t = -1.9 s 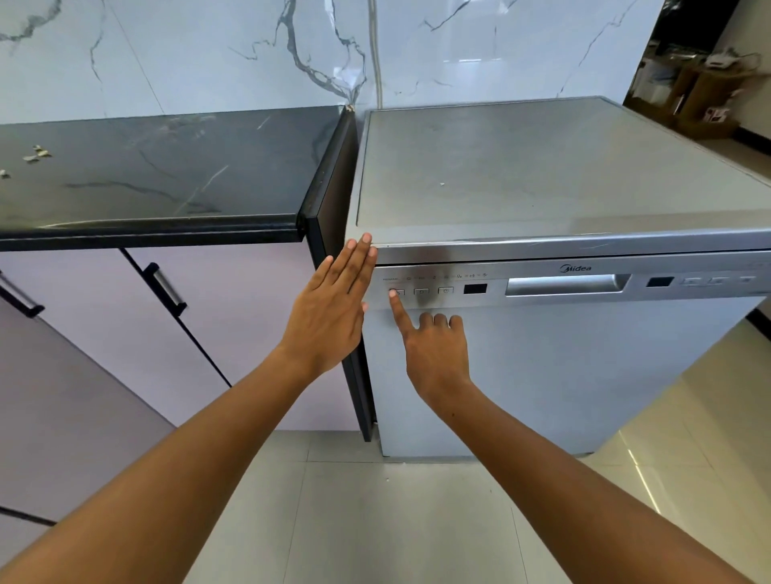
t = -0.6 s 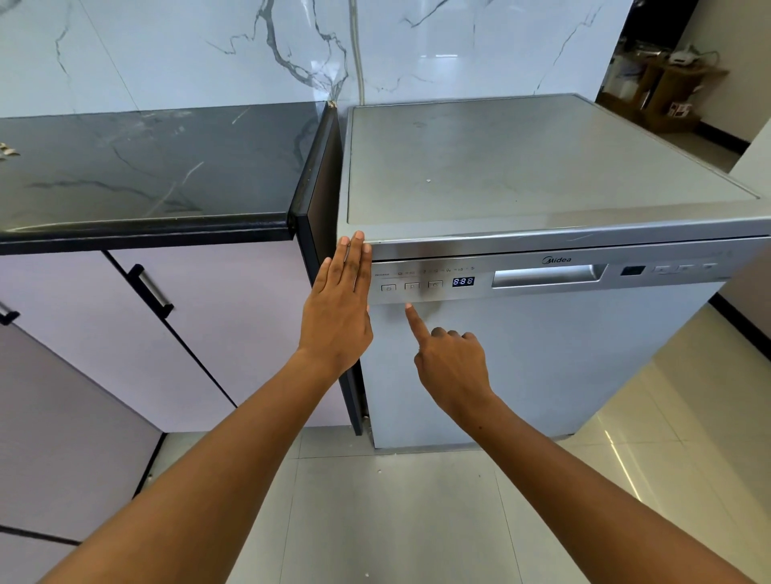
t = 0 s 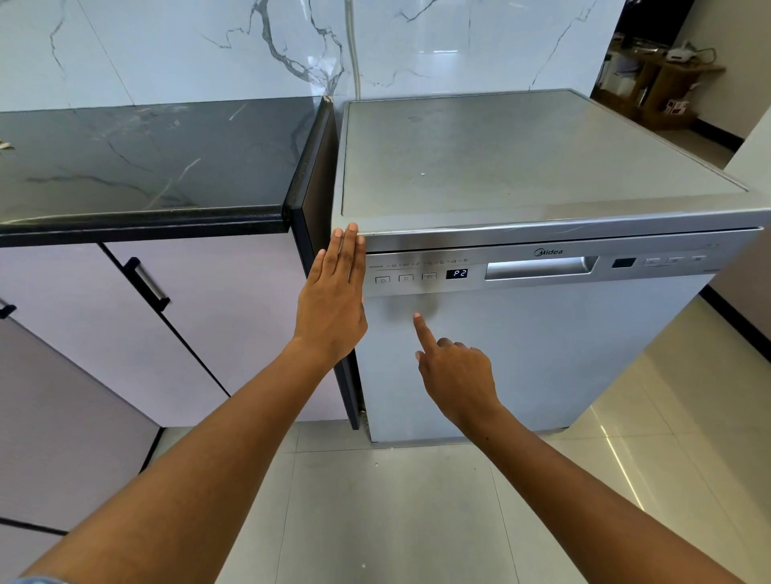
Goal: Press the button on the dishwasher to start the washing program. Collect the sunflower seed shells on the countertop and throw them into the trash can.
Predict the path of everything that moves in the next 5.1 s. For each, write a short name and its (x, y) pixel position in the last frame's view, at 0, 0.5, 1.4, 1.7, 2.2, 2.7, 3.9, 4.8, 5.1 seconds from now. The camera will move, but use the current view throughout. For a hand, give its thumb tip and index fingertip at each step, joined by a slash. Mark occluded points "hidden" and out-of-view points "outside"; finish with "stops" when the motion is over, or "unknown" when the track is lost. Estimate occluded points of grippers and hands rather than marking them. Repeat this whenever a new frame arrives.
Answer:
bunch of tan seed shells: (5, 146) (5, 146) (5, 146) (5, 146) (5, 146) (5, 146) (5, 146) outside outside
left hand: (362, 285)/(355, 229) (359, 286)/(358, 231) (353, 283)/(354, 226) (282, 346)/(273, 274) unknown
right hand: (415, 345)/(417, 305) (413, 348)/(418, 309) (425, 357)/(433, 322) (433, 302)/(445, 278) unknown

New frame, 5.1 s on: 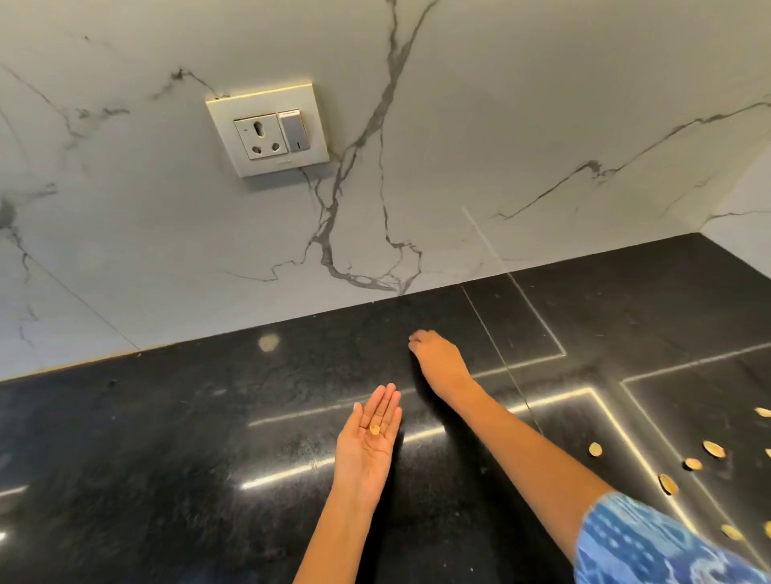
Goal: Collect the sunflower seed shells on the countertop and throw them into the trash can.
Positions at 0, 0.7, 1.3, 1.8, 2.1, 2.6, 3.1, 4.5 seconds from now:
bunch of tan seed shells: (375, 429) (505, 496) (552, 518) (618, 541) (585, 505) (635, 518) (648, 520) (652, 538)
left hand: (363, 404)/(388, 393) (510, 470)/(541, 476) (570, 495)/(602, 505) (650, 523)/(696, 541) (613, 483)/(655, 495) (675, 496)/(719, 508) (688, 493)/(732, 507) (698, 520)/(743, 536)
right hand: (419, 349)/(412, 338) (600, 473)/(590, 443) (654, 560)/(657, 530) (737, 572)/(717, 523) (664, 516)/(652, 481) outside/(748, 500) outside/(767, 548) outside

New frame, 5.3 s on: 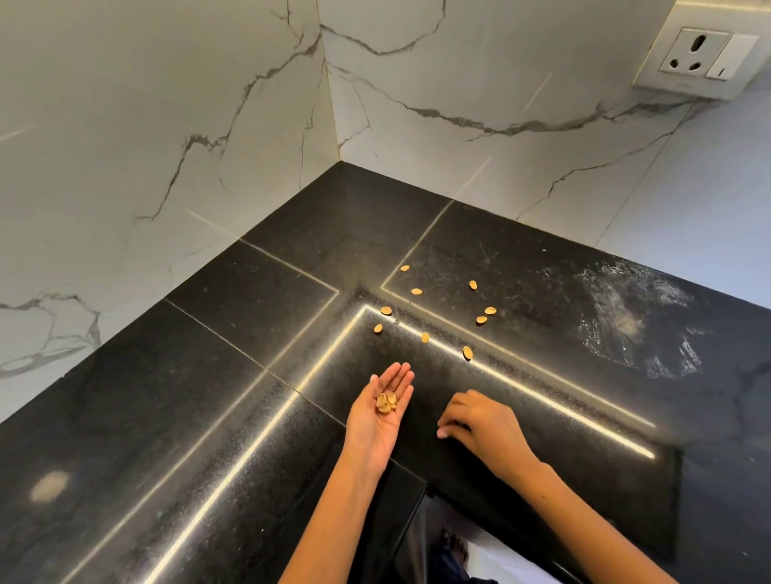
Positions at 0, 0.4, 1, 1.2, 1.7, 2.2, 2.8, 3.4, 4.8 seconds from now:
bunch of tan seed shells: (385, 402) (380, 389) (362, 373) (361, 361) (374, 350) (387, 353) (388, 362) (410, 360) (402, 329)
left hand: (375, 378)/(400, 369) (371, 367)/(394, 359) (351, 354)/(370, 343) (352, 345)/(370, 332) (364, 334)/(383, 323) (379, 335)/(399, 326) (379, 343)/(400, 335) (405, 343)/(426, 335) (394, 312)/(412, 303)
right hand: (436, 432)/(440, 429) (394, 330)/(389, 327) (372, 355)/(363, 348) (394, 318)/(382, 301) (390, 331)/(380, 321) (431, 358)/(424, 347) (433, 374)/(426, 361) (456, 379)/(451, 357) (413, 274)/(402, 257)

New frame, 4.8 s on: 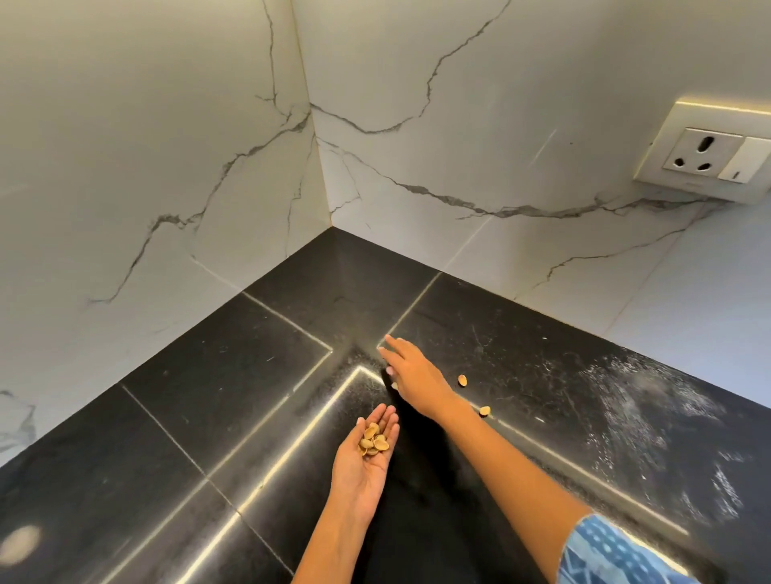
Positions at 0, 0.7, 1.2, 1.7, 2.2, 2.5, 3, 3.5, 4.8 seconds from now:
bunch of tan seed shells: (373, 442) (415, 468) (446, 467) (442, 481) outside outside outside outside outside
left hand: (365, 419)/(387, 409) (408, 445)/(436, 439) (437, 441)/(462, 439) (436, 457)/(462, 452) outside outside outside outside outside
right hand: (394, 367)/(383, 345) (470, 440)/(465, 437) (453, 448)/(447, 443) (469, 416)/(463, 384) (552, 576)/(541, 529) outside outside outside outside

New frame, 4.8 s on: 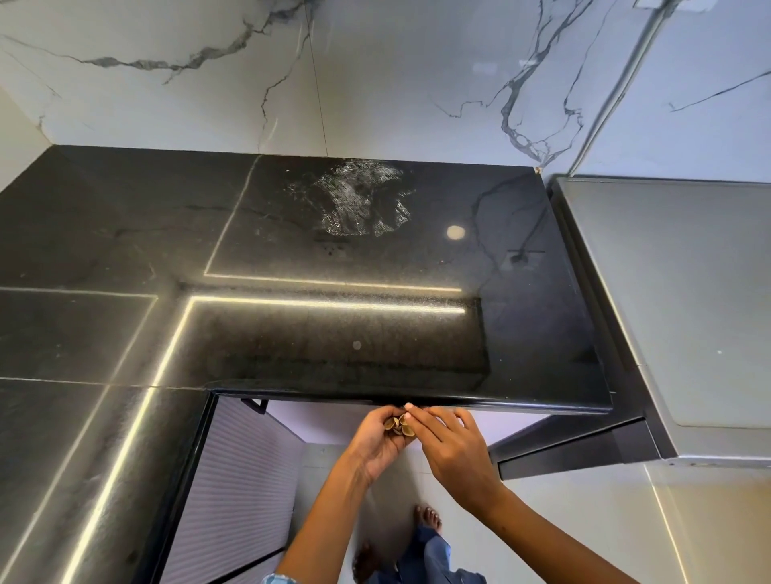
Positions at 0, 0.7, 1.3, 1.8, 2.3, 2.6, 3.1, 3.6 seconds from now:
bunch of tan seed shells: (399, 426) (450, 443) (499, 433) (500, 435) (490, 460) (414, 573) outside outside
left hand: (399, 412)/(416, 412) (454, 426)/(475, 427) (500, 414)/(516, 412) (500, 416)/(516, 411) (491, 443)/(503, 435) (402, 556)/(414, 536) outside outside
right hand: (407, 436)/(407, 416) (490, 411)/(491, 389) (517, 423)/(523, 398) (503, 413)/(504, 379) (501, 449)/(495, 427) (424, 548)/(396, 535) outside outside

